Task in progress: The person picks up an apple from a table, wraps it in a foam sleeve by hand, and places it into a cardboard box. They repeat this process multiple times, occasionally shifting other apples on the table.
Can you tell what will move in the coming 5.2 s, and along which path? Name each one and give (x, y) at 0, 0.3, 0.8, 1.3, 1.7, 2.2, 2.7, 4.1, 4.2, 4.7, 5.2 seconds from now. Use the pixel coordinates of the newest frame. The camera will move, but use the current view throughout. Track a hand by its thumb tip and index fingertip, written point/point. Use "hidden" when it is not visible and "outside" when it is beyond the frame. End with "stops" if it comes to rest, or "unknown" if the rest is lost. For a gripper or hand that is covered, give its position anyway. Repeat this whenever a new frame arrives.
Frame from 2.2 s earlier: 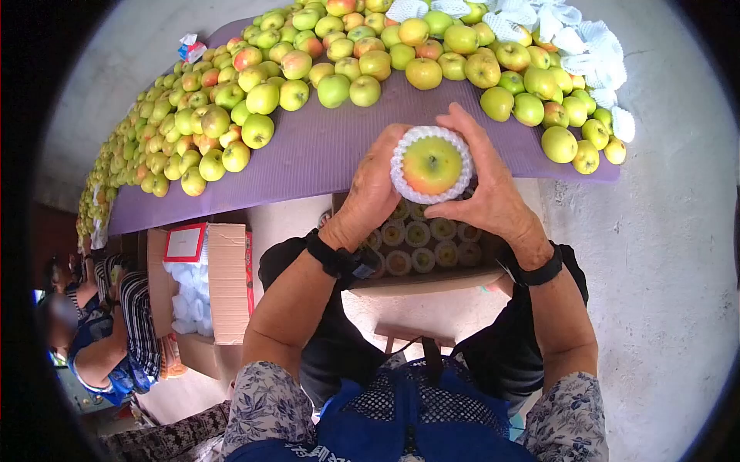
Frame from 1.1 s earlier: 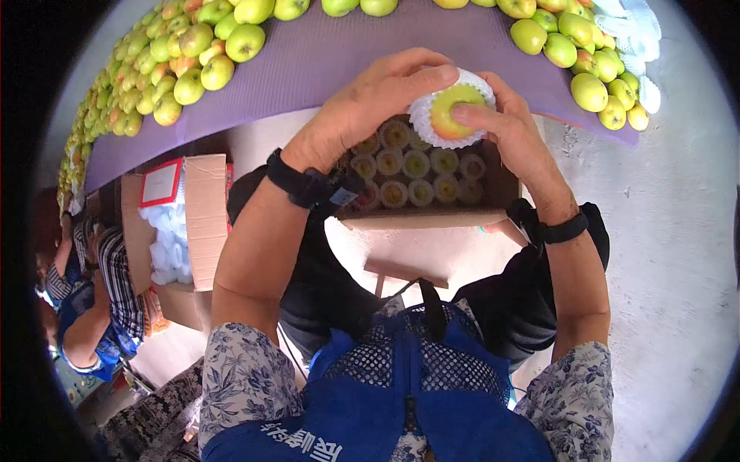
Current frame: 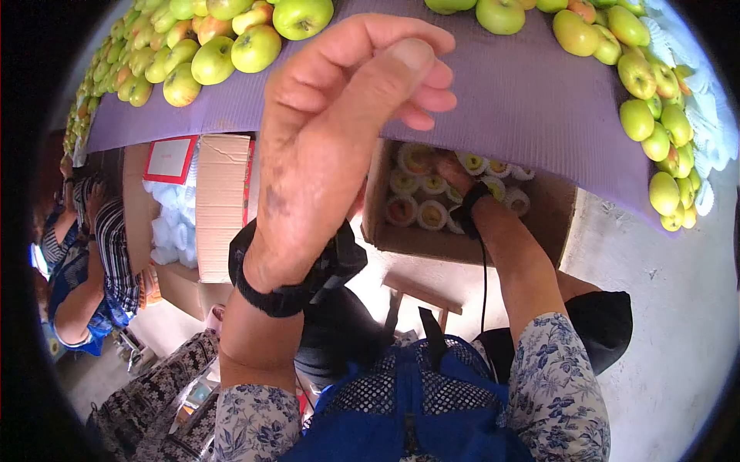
yellow-green apple: (575, 32) (575, 32) (575, 32) (575, 32) (575, 32) (575, 32) (575, 32) (575, 32) (575, 32) (622, 128) (567, 140)
left hand: (405, 42)/(442, 41) (393, 50)/(426, 46) (420, 59)/(447, 59) (451, 68)/(471, 71) (452, 71)/(472, 73) (479, 64)/(500, 67) (563, 87)/(569, 88) (613, 158)/(610, 156) (613, 161)/(610, 158) (608, 179)/(607, 167) (644, 209)/(633, 155)
right hand: (416, 160)/(424, 141) (402, 156)/(411, 137) (404, 154)/(415, 133) (401, 156)/(413, 134) (399, 154)/(413, 131) (415, 159)/(429, 134) (470, 250)/(464, 228) (652, 145)/(652, 120) (654, 146)/(654, 120) (643, 167)/(665, 145) (638, 191)/(628, 169)

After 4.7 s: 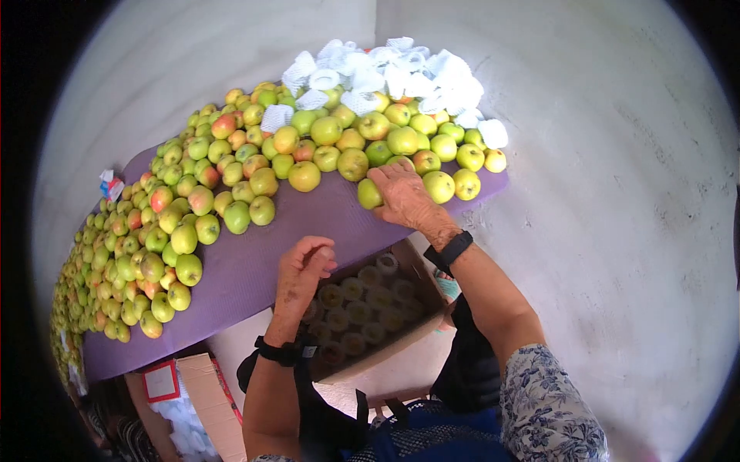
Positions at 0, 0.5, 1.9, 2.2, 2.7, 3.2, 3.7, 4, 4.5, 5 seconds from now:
yellow-green apple: (371, 193) (336, 243) (324, 242) (323, 244) (308, 243) (311, 239) (280, 233) (283, 240) (293, 242) (289, 238)
white foam net sleeve: hidden (463, 88) (435, 69) (358, 107) (315, 187) (329, 202) (323, 204) (298, 239) (298, 237) (308, 239)
white foam net sleeve: hidden hidden (356, 92) (326, 105) (319, 158) (324, 169) (314, 187) stops
white foam net sleeve: hidden hidden hidden hidden hidden (350, 176) (346, 179) (347, 202) stops
left hand: (327, 253)/(331, 245) (342, 246)/(337, 224) (326, 246)/(325, 223) (327, 246)/(325, 227) (311, 242)/(309, 227) (310, 238)/(313, 223) (284, 232)/(274, 215) (291, 235)/(283, 219) (281, 232)/(297, 223) (274, 232)/(285, 226)
right hand: (380, 206)/(374, 179) (337, 242)/(346, 230) (434, 96)/(441, 83) (376, 134)/(377, 117) (344, 205)/(334, 188) (348, 210)/(348, 203) (349, 212)/(342, 198) (327, 251)/(322, 229) (323, 248)/(317, 217) (343, 236)/(329, 220)

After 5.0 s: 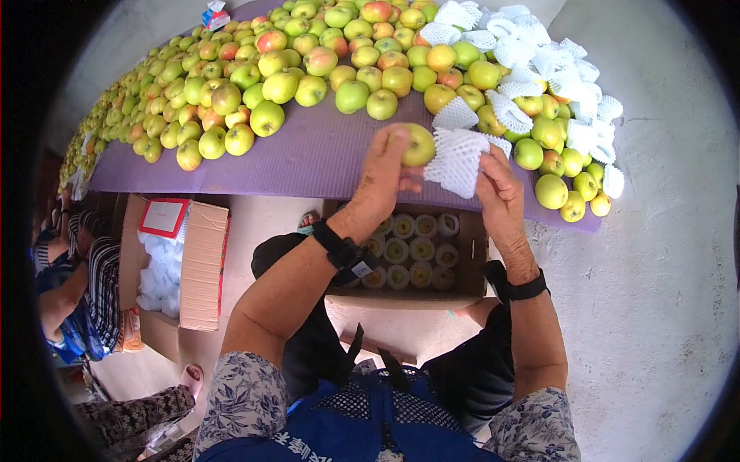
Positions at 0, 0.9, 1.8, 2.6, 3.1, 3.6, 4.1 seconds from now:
yellow-green apple: (413, 146) (386, 125) (420, 139) (432, 153) (458, 178) (463, 201) (463, 198)
white foam net sleeve: (457, 161) (406, 185) (419, 203) (424, 218) (457, 218) (461, 210) (460, 197)
left hand: (402, 130)/(410, 133) (369, 111)/(384, 114) (412, 124)/(421, 123) (429, 140)/(433, 137) (461, 175)/(471, 169) (458, 182)/(466, 178) (449, 172)/(462, 172)
right hand: (472, 179)/(469, 155) (423, 212)/(426, 199) (462, 174)/(466, 157) (432, 210)/(436, 199) (470, 193)/(471, 182) (487, 181)/(486, 180) (484, 172)/(481, 175)

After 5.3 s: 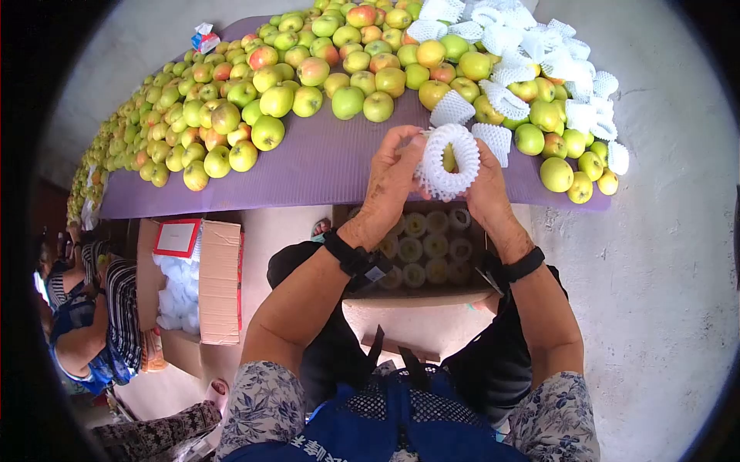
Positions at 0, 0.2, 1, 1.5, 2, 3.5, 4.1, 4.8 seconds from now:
yellow-green apple: (449, 158) (447, 154) (459, 157) (465, 154) (460, 143) hidden (456, 146) (443, 131)
white foam net sleeve: (447, 162) (446, 157) (455, 159) (465, 154) (457, 147) (448, 134) (451, 148) (441, 137)
left hand: (420, 140)/(424, 134) (420, 134)/(423, 136) (428, 143)/(428, 142) (413, 145)/(410, 149) (407, 142)/(403, 149) (410, 133)/(414, 139) (415, 136)/(417, 143) (411, 131)/(431, 134)
right hand: (464, 143)/(457, 151) (467, 143)/(457, 155) (474, 147)/(473, 138) (483, 152)/(494, 133) (485, 147)/(486, 129) (479, 144)/(459, 133) (470, 139)/(460, 125) (469, 133)/(461, 134)

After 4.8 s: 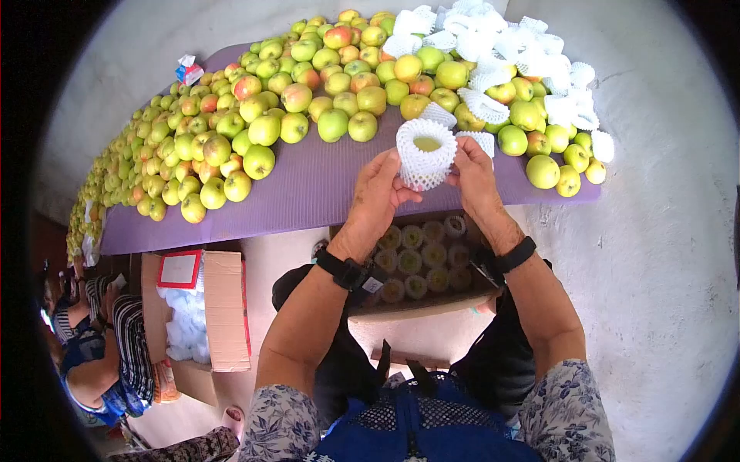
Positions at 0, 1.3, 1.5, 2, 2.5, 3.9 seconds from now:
yellow-green apple: (427, 148) (420, 142) (417, 139) (420, 138) (421, 145) (343, 206)
white foam net sleeve: (425, 154) (420, 147) (417, 143) (420, 140) (419, 146) (340, 215)
left hand: (396, 152)/(416, 152) (392, 146)/(414, 143) (389, 143)/(411, 141) (393, 144)/(413, 138) (379, 140)/(408, 131) (295, 200)/(322, 188)
right hand: (452, 146)/(444, 148) (450, 140)/(441, 154) (447, 146)/(438, 154) (439, 156)/(438, 151) (434, 168)/(432, 164) (343, 196)/(327, 194)

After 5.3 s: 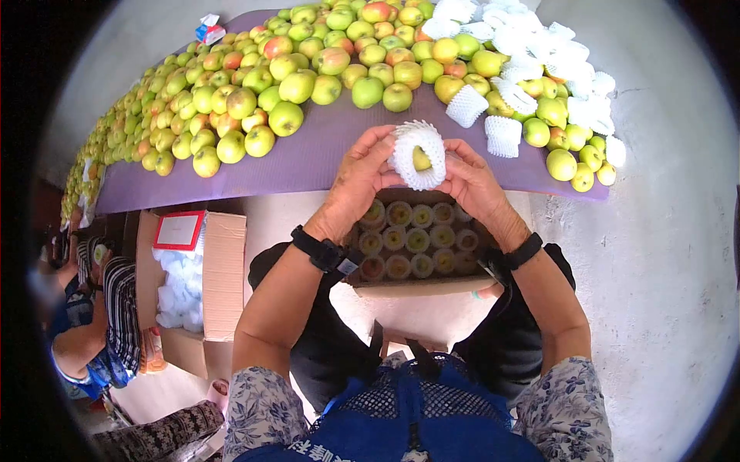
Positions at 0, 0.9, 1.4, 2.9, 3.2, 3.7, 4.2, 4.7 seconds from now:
yellow-green apple: (421, 157) (474, 157) (461, 162) (463, 164) (468, 158) (475, 152) stops
white foam net sleeve: (419, 156) (473, 156) (461, 159) (462, 164) (468, 159) (475, 154) stops
left hand: (390, 137)/(400, 130) (448, 130)/(453, 132) (442, 130)/(444, 134) (439, 137)/(438, 144) (437, 128)/(447, 135) (483, 185)/(458, 116) (489, 187)/(468, 122) (488, 184)/(468, 120)
right hand: (446, 158)/(436, 146) (500, 159)/(486, 134) (486, 153)/(469, 132) (482, 166)/(463, 156) (484, 157)/(467, 155) (486, 151)/(471, 146) (521, 150)/(490, 144) (512, 154)/(499, 158)

